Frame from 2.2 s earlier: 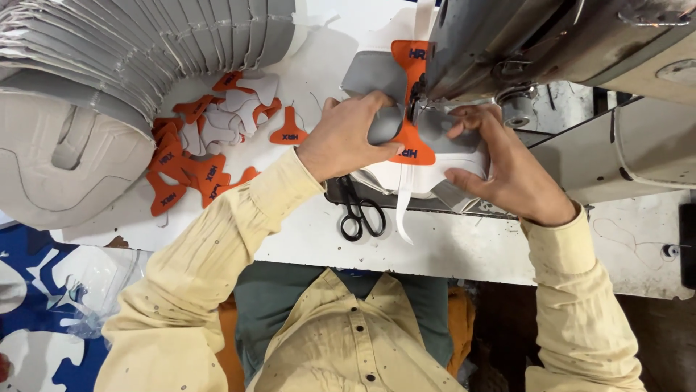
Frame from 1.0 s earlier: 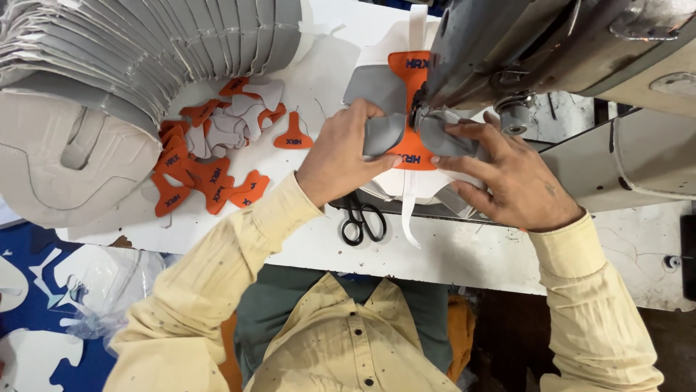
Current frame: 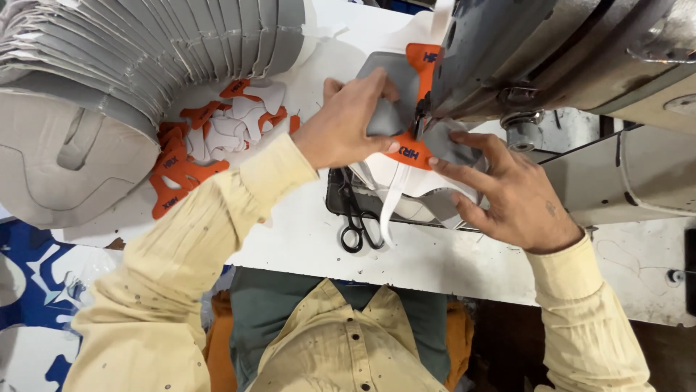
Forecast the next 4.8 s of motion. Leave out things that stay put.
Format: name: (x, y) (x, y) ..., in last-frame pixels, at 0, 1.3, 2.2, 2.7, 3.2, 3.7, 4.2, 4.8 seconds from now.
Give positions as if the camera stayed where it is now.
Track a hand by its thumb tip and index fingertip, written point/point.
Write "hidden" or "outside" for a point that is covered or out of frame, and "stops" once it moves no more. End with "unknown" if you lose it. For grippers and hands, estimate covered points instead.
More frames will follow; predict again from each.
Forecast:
grey and white shoe upper with orange patch: (413, 147) (401, 129) (388, 136) (392, 188) (398, 203) (398, 203) (398, 203) (412, 212)
grey and white shoe upper with orange patch: (411, 65) (411, 65) (411, 65) (411, 65) (310, 163) (318, 174) (290, 98) hidden
black scissors: (355, 218) (355, 218) (355, 218) (355, 218) (346, 238) (363, 254) (352, 229) (352, 244)
left hand: (392, 146)/(386, 98) (380, 116)/(403, 72) (373, 123)/(369, 70) (372, 217)/(352, 199) (328, 191)/(323, 180) (311, 189)/(301, 183) (270, 150)/(265, 112) (396, 179)/(394, 170)
right hand: (454, 196)/(437, 164) (424, 181)/(416, 146) (449, 166)/(426, 146) (503, 179)/(491, 174) (359, 256)/(365, 226) (351, 285)/(361, 269) (348, 252)/(361, 232) (502, 174)/(475, 168)

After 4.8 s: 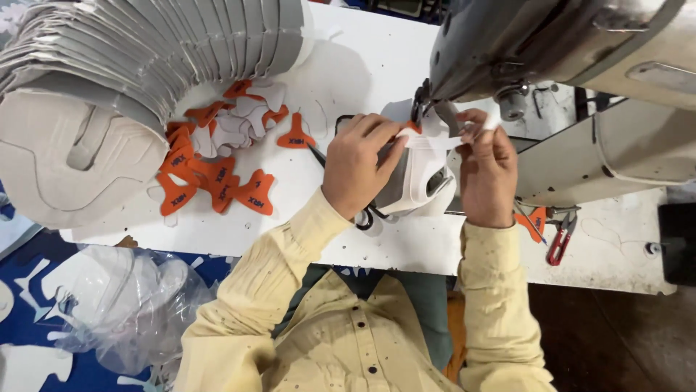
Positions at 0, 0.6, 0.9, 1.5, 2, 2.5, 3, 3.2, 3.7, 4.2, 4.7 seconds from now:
grey and white shoe upper with orange patch: (419, 166) (409, 164) (408, 163) (414, 161) (416, 159) (409, 153) (415, 152) (411, 152) (411, 146) (410, 142) (408, 135)
left hand: (403, 138)/(400, 129) (402, 125)/(396, 124) (403, 126)/(399, 122) (397, 156)/(410, 140) (392, 172)/(409, 145) (401, 141)/(407, 132) (401, 145)/(404, 138) (399, 145)/(403, 138) (403, 124)/(409, 114) (407, 130)/(406, 116) (406, 110)/(400, 94)
right hand: (496, 129)/(471, 127) (425, 143)/(435, 141) (419, 137)/(430, 131) (424, 143)/(428, 135) (418, 144)/(425, 133) (419, 155)/(429, 142) (408, 210)/(412, 190) (399, 212)/(403, 190) (412, 196)/(415, 172) (411, 196)/(420, 164) (423, 176)/(425, 143)

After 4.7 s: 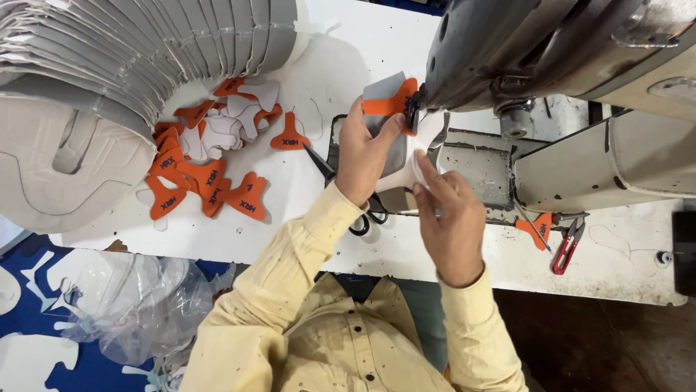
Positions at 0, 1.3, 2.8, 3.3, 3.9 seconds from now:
grey and white shoe upper with orange patch: (402, 142) (399, 149) (408, 139) (410, 115) (398, 105)
left hand: (402, 115)/(396, 96) (367, 161)/(376, 140) (403, 182)/(408, 140) (383, 145)/(398, 122) (352, 149)/(350, 97)
right hand: (418, 184)/(421, 150) (424, 186)/(436, 143) (459, 122)/(444, 116) (474, 150)/(469, 139) (654, 205)/outside

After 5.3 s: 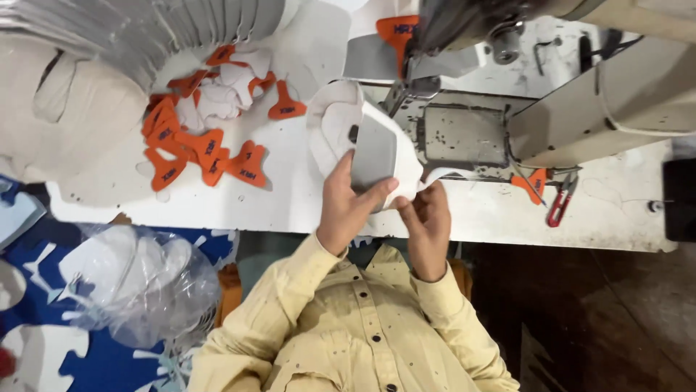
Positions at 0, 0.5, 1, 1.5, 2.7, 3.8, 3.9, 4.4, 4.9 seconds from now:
grey and white shoe upper: (364, 142) (288, 157) (252, 139) (244, 138) (350, 140) (343, 138) (342, 137) (338, 137) (335, 138)
black scissors: (344, 162) (344, 162) (346, 170) (343, 230) (416, 154) stops
left hand: (396, 182)/(381, 155) (282, 195)/(271, 150) (221, 199)/(210, 135) (230, 213)/(206, 152) (373, 167)/(355, 136) (361, 176)/(347, 141) (361, 176)/(347, 140) (353, 174)/(339, 142) (246, 179)/(228, 168)
right hand: (394, 201)/(408, 177) (386, 203)/(381, 169) (352, 193)/(354, 188) (404, 247)/(352, 290) (412, 185)/(397, 167) (388, 176)/(384, 167) (387, 176)/(384, 167) (372, 177)/(379, 169) (372, 174)/(380, 168)

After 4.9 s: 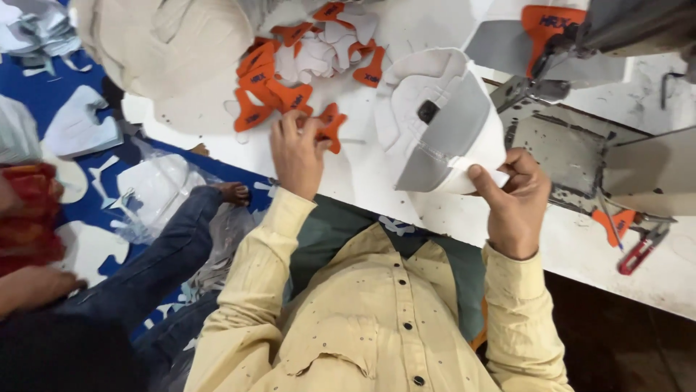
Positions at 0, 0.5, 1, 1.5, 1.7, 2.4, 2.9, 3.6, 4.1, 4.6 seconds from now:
grey and white shoe upper: (444, 122) (454, 118) (452, 115) (454, 114) (453, 113) (453, 117) (444, 115) (423, 123) (453, 196) (511, 210)
orange HRX logo patch: (326, 128) (428, 179) (459, 161) (460, 163) (458, 163) (462, 164) (457, 161) (433, 170) (446, 214) (498, 221)
left hand: (328, 141)/(316, 126) (425, 178)/(426, 167) (455, 164)/(449, 152) (455, 164)/(449, 151) (456, 163)/(448, 151) (462, 166)/(456, 153) (457, 164)/(449, 148) (430, 168)/(420, 160) (437, 217)/(435, 183) (490, 226)/(496, 165)
right hand: (473, 169)/(483, 165) (476, 167)/(488, 165) (477, 167)/(486, 162) (474, 170)/(483, 163) (473, 170)/(483, 164) (473, 170)/(485, 168) (467, 168)/(475, 160) (443, 176)/(457, 176) (489, 232)/(461, 193) (528, 276)/(520, 206)

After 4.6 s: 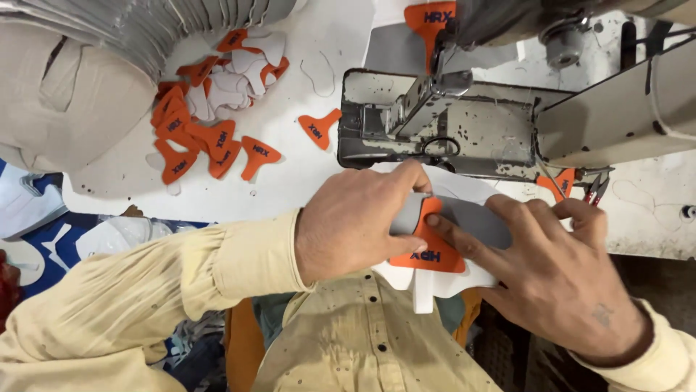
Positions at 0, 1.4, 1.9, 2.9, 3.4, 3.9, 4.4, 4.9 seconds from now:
grey and white shoe upper: (440, 229) (447, 100) (442, 100) (435, 83) (431, 79) (426, 70) (414, 69) (411, 73)
orange HRX logo patch: (428, 244) (433, 106) (433, 103) (429, 74) (425, 64) (425, 50) (418, 45) (418, 47)
left hand: (423, 250)/(416, 188) (428, 102)/(425, 45) (414, 100)/(418, 40) (414, 69)/(460, 6) (417, 57)/(486, 14) (420, 41)/outside (401, 47)/outside (401, 54)/(410, 1)
right hand: (474, 287)/(446, 225) (479, 145)/(458, 100) (479, 145)/(468, 107) (467, 138)/(456, 86) (441, 139)/(445, 81) (443, 124)/(445, 72) (483, 92)/(461, 64) (493, 91)/(462, 65)

